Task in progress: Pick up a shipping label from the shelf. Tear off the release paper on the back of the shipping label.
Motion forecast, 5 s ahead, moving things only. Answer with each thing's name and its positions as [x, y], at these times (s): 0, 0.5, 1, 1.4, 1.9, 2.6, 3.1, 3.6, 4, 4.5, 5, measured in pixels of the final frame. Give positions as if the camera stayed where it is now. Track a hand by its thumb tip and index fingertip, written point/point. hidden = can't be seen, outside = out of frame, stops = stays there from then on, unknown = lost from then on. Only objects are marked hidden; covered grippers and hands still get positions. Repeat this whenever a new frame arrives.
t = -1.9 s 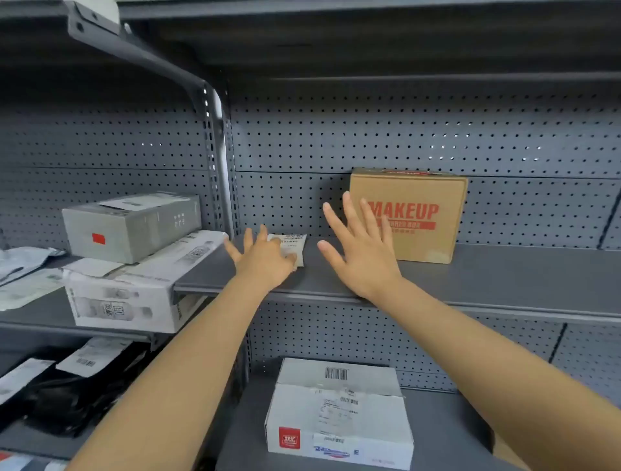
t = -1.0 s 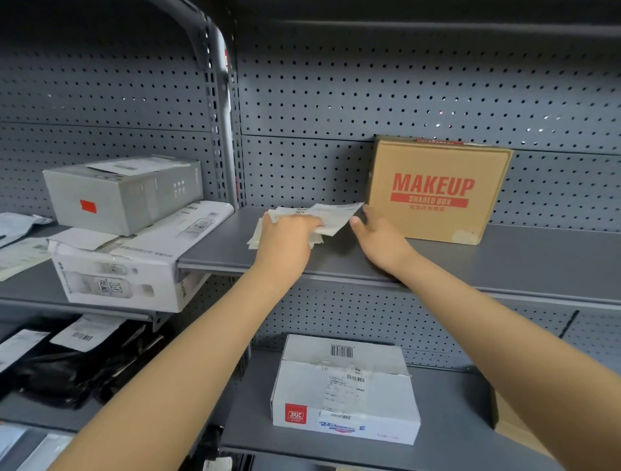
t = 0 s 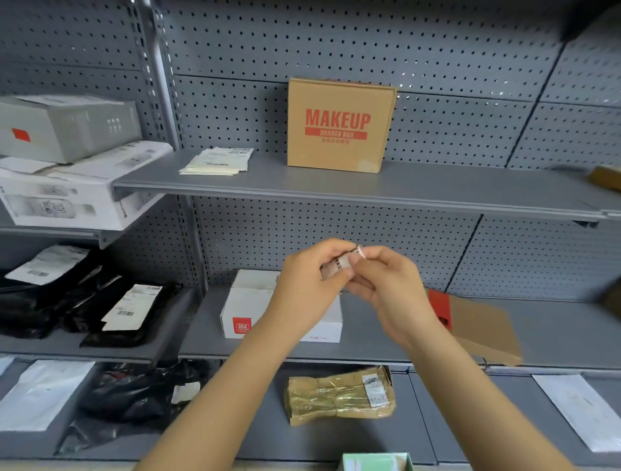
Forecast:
white printed shipping label: [342, 262] [355, 264] [348, 263] [358, 262] [327, 298] [312, 261] [297, 247] [278, 251] [267, 260] [224, 262] [277, 273]
translucent white release paper: hidden hidden hidden hidden [362, 264] [354, 268] [364, 260] [369, 260] [376, 270] [412, 284] [422, 296]
left hand: [351, 268]/[361, 249] [358, 271]/[370, 248] [351, 270]/[359, 250] [370, 265]/[360, 269] [332, 265]/[338, 273] [287, 252]/[294, 252] [261, 245]/[268, 240] [230, 253]/[237, 244] [215, 261]/[221, 249] [207, 263]/[213, 259] [260, 270]/[268, 263]
right hand: [350, 256]/[346, 256] [376, 257]/[373, 264] [368, 261]/[360, 268] [357, 263]/[358, 272] [356, 266]/[347, 279] [376, 259]/[375, 270] [397, 258]/[395, 267] [417, 259]/[417, 264] [434, 261]/[432, 266] [458, 269]/[451, 272] [471, 296]/[463, 296]

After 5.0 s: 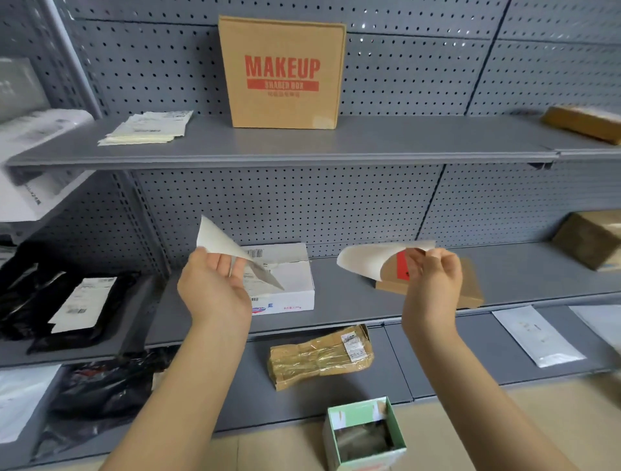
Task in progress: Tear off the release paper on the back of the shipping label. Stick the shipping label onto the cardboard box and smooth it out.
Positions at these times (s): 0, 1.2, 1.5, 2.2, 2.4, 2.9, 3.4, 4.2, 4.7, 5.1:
white printed shipping label: [228, 250] [344, 311] [346, 331] [349, 353] [352, 355] [349, 313] [330, 257] [348, 154] [305, 78] [287, 78]
translucent white release paper: [376, 257] [370, 388] [363, 393] [353, 416] [362, 416] [362, 416] [362, 416] hidden hidden hidden
left hand: [207, 248]/[216, 240] [333, 309]/[338, 307] [337, 329]/[341, 325] [342, 350]/[342, 352] [345, 353]/[344, 355] [340, 311]/[341, 314] [312, 254]/[318, 253] [316, 144]/[307, 135] [280, 70]/[270, 62] [267, 68]/[259, 58]
right hand: [433, 250]/[425, 251] [409, 395]/[401, 395] [391, 403]/[386, 403] [381, 414]/[377, 414] [383, 402]/[380, 400] [356, 341]/[365, 336] [357, 283]/[356, 278] [365, 154]/[365, 156] [328, 95]/[327, 98] [307, 93]/[316, 94]

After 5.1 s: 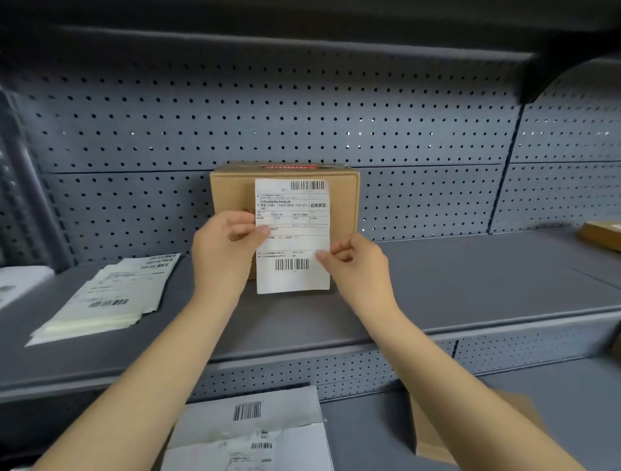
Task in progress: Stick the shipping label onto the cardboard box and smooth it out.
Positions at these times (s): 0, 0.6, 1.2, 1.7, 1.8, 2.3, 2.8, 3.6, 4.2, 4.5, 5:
white printed shipping label: [293, 235] [288, 231] [288, 227] stops
left hand: [267, 227]/[258, 218] [265, 219]/[256, 219] [265, 212]/[258, 217] [267, 210]/[247, 220] [268, 212]/[246, 221] [244, 253]/[278, 215] [266, 236]/[288, 196] [235, 234]/[249, 194] [250, 280]/[271, 245] [258, 284]/[290, 266] [232, 265]/[266, 239]
right hand: [319, 249]/[331, 253] [314, 244]/[322, 251] [314, 238]/[320, 250] [319, 239]/[327, 253] [318, 238]/[332, 253] [330, 252]/[305, 224] [329, 236]/[304, 207] [354, 230]/[326, 193] [341, 273]/[324, 250] [330, 275]/[307, 262] [329, 253]/[309, 233]

